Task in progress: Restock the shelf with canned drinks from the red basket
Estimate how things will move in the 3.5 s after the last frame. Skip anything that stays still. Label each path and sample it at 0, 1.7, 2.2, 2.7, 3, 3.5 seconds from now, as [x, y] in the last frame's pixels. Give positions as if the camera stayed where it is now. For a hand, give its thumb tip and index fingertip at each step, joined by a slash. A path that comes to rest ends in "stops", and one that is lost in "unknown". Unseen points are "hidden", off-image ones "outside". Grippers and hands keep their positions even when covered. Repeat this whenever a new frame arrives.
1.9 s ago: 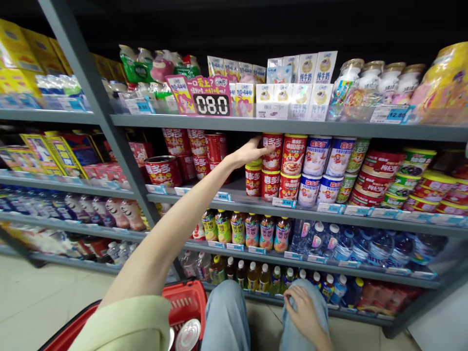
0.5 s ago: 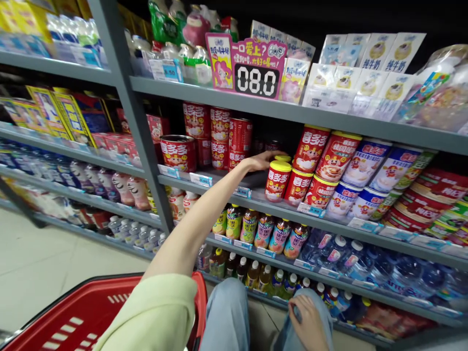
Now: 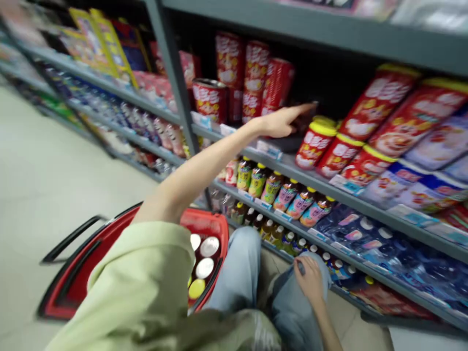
red can with yellow lid: [196, 290] hidden hidden [197, 273] [201, 251] [272, 274]
right hand: [297, 261]/[295, 261] [295, 261]/[293, 263] [298, 261]/[293, 262] [296, 261]/[292, 261] [298, 269]/[299, 266] [287, 281]/[298, 252]

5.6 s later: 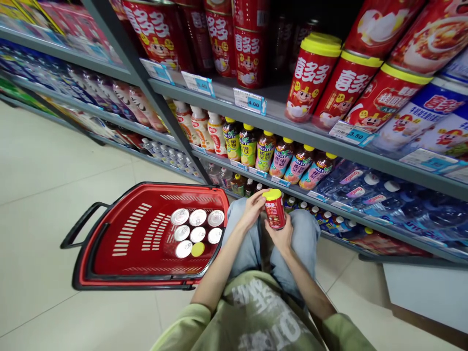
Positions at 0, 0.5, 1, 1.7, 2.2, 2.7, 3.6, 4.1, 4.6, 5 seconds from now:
red can with yellow lid: [275, 210] [274, 210] [272, 207] [274, 207] [262, 192] [225, 53] outside outside outside outside
left hand: [266, 198]/[269, 192] [267, 200]/[266, 194] [263, 198]/[261, 194] [276, 213]/[271, 200] [267, 202]/[258, 190] [247, 81]/[222, 71] outside outside outside outside
right hand: [266, 220]/[279, 212] [266, 220]/[281, 212] [284, 215]/[271, 216] [271, 222]/[283, 207] [267, 226]/[282, 208] [261, 227]/[268, 213] [261, 228]/[264, 215] [260, 227]/[262, 215] stops

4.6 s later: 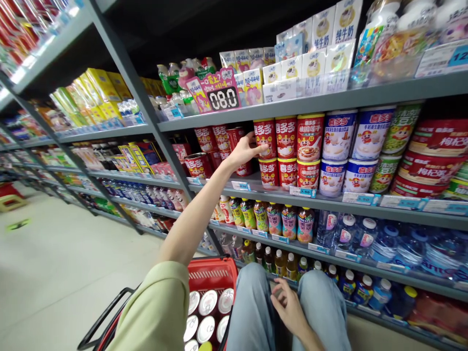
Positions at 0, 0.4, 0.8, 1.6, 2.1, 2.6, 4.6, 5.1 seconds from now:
left hand: [271, 147]/[266, 137] [269, 148]/[264, 137] [266, 150]/[264, 141] [271, 172]/[266, 164] stops
right hand: [272, 296]/[272, 282] [272, 297]/[271, 283] [273, 300]/[272, 284] [274, 302]/[269, 284] [274, 304]/[269, 286] [274, 306]/[270, 289] [275, 312]/[269, 301] [273, 310]/[267, 300]

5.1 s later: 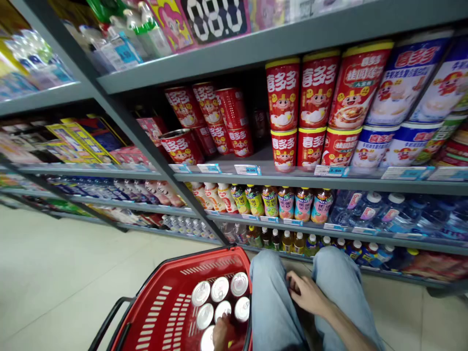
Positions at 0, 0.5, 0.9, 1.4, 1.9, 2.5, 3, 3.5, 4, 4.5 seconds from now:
red can with yellow lid: [229, 341] [230, 340] [226, 332] [224, 296] [273, 259] [297, 252] stops
right hand: [293, 290]/[285, 283] [292, 291]/[285, 283] [294, 293]/[286, 288] [292, 291]/[286, 285] [289, 284]/[290, 259] [298, 268]/[296, 265] [306, 261]/[296, 282] [294, 273]/[294, 265] [292, 272]/[306, 258] [305, 269]/[310, 263]

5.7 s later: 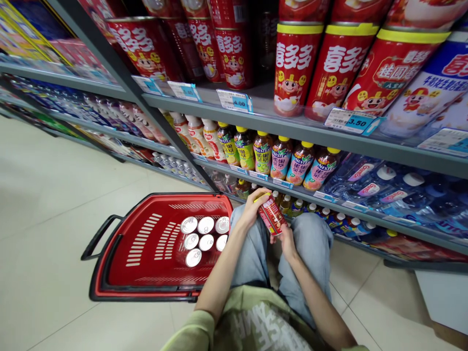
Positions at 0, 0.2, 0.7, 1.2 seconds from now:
red can with yellow lid: [271, 214] [271, 214] [265, 220] [265, 226]
left hand: [269, 196]/[270, 193] [270, 198]/[271, 194] [271, 206]/[269, 200] [272, 213]/[272, 205]
right hand: [281, 223]/[274, 232] [288, 219]/[274, 243] [273, 225]/[264, 248] [266, 234]/[268, 219]

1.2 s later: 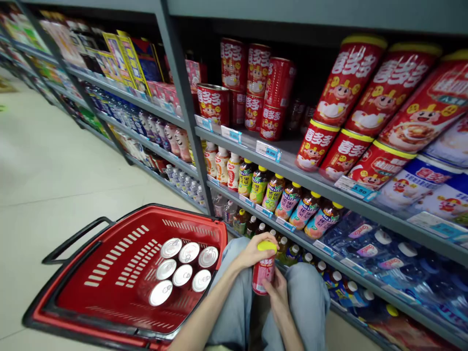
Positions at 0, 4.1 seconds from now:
red can with yellow lid: [264, 267] [290, 136]
left hand: [276, 253]/[276, 244] [221, 146]/[226, 143]

